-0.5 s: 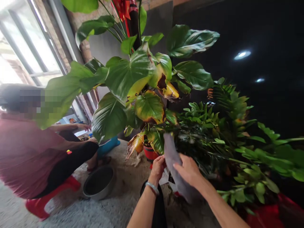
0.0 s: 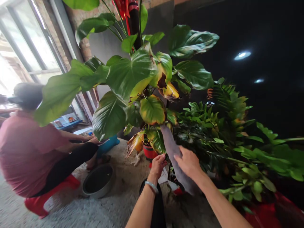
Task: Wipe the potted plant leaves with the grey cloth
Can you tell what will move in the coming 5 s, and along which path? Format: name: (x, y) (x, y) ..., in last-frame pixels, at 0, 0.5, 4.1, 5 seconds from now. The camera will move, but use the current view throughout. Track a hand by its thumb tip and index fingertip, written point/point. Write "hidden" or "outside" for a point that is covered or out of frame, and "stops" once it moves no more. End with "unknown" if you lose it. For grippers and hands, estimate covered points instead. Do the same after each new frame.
grey cloth: (176, 160) (175, 187) (180, 175) (244, 161)
right hand: (178, 157)/(175, 152) (179, 185)/(172, 180) (180, 169)/(176, 165) (235, 163)/(239, 162)

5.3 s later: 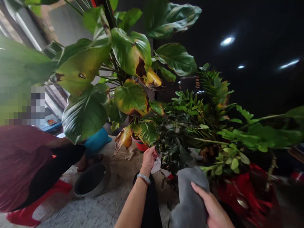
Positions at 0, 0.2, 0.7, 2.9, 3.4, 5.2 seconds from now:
grey cloth: (191, 199) (211, 155) (175, 161) (169, 182) (200, 181) (167, 180)
right hand: (194, 177)/(192, 180) (209, 152)/(208, 148) (172, 163)/(171, 161) (172, 179)/(162, 168) (201, 176)/(197, 169) (171, 182)/(163, 169)

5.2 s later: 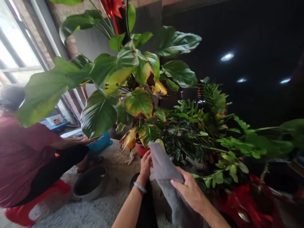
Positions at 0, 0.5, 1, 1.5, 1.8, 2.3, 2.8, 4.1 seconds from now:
grey cloth: (169, 181) (179, 195) (179, 191) (187, 187) (177, 160) (180, 160) (183, 160) (163, 189)
left hand: (154, 154)/(153, 154) (186, 189)/(180, 180) (176, 192)/(173, 182) (195, 175)/(196, 168) (182, 150)/(180, 143) (184, 153)/(185, 147) (189, 155)/(188, 147) (165, 175)/(163, 169)
right hand: (173, 182)/(165, 170) (178, 196)/(171, 187) (201, 152)/(201, 150) (201, 158)/(203, 163) (202, 158)/(201, 159) (202, 160)/(202, 160) (202, 161)/(201, 161) (196, 164)/(198, 163)

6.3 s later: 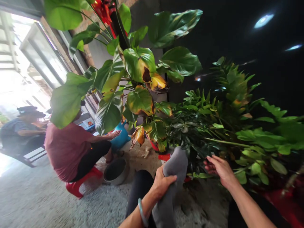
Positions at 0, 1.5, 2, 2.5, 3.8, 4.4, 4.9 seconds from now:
grey cloth: (171, 185) (188, 170) (189, 157) (189, 165) (161, 163) (159, 162) (164, 171)
left hand: (176, 173)/(175, 165) (191, 173)/(193, 165) (191, 161)/(196, 154) (185, 168)/(191, 162) (162, 151)/(159, 145) (161, 151)/(157, 144) (168, 160)/(166, 152)
right hand: (204, 157)/(205, 158) (207, 163)/(209, 163) (209, 162)/(210, 163) (211, 163)/(212, 165) (209, 163)/(209, 163) stops

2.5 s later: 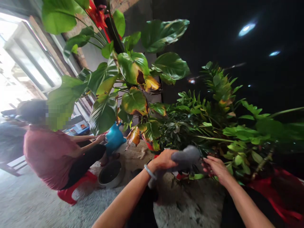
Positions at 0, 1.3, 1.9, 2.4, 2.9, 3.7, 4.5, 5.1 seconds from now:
grey cloth: (181, 161) (156, 160) (154, 160) (159, 168) (161, 179) (172, 151) (188, 156) (175, 136)
left hand: (178, 164)/(183, 159) (156, 149)/(153, 144) (155, 149)/(152, 143) (162, 157)/(160, 150) (163, 161)/(161, 156) (171, 156)/(170, 145) (179, 160)/(182, 150) (175, 143)/(176, 132)

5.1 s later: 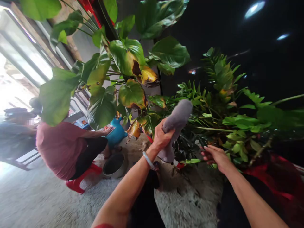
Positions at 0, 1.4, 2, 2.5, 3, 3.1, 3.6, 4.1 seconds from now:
grey cloth: (174, 128) hidden (163, 176) (161, 170) (169, 164) (175, 176) (185, 156) (194, 154)

